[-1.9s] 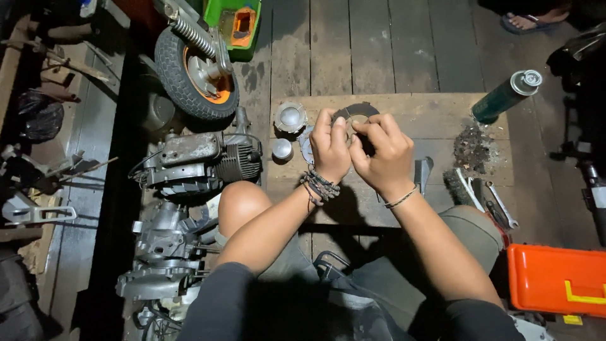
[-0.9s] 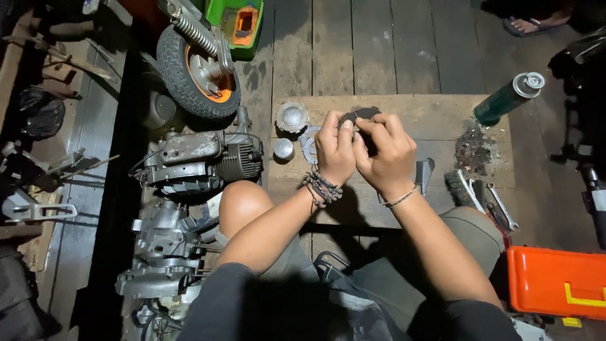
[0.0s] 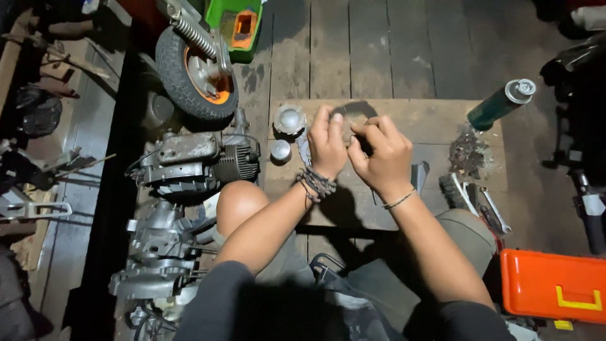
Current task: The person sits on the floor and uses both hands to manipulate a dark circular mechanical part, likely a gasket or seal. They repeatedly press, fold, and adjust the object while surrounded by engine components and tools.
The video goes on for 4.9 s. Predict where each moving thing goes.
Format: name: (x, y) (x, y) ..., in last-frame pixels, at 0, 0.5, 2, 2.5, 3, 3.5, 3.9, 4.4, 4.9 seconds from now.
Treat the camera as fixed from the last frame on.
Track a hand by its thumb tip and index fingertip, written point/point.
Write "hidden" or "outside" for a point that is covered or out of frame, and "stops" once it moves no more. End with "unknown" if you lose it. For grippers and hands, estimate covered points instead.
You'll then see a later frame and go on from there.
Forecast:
dark ring-shaped clutch plate: (354, 126) (348, 127) (363, 146) (361, 145) (359, 143) stops
left hand: (335, 116)/(343, 119) (327, 114)/(335, 117) (352, 124)/(355, 137) (354, 125)/(356, 137) (351, 121)/(356, 132) (348, 120)/(354, 133) (348, 121)/(355, 132) (349, 122)/(355, 133) (345, 118)/(353, 132)
right hand: (356, 136)/(353, 129) (389, 121)/(384, 114) (369, 135)/(373, 119) (364, 139)/(364, 129) stops

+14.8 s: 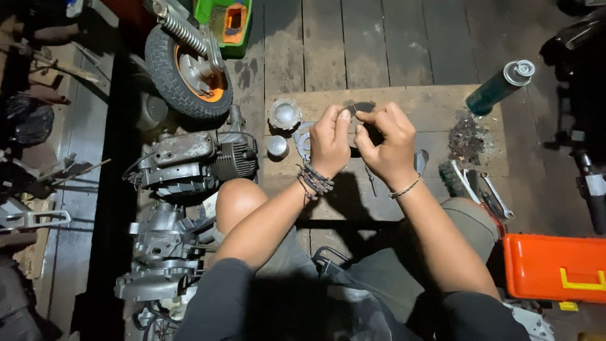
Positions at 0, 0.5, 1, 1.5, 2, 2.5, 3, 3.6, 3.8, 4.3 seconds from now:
left hand: (342, 111)/(353, 120) (342, 111)/(351, 121) (344, 108)/(352, 120) (349, 109)/(357, 116) (348, 112)/(358, 118) (355, 113)/(359, 127) (349, 120)/(353, 129) (344, 108)/(356, 121) stops
right hand: (360, 125)/(357, 116) (361, 126)/(357, 118) (361, 125)/(358, 115) (365, 120)/(361, 111) (361, 118)/(357, 111) (369, 129)/(370, 121) (364, 136)/(361, 127) (364, 129)/(362, 120) stops

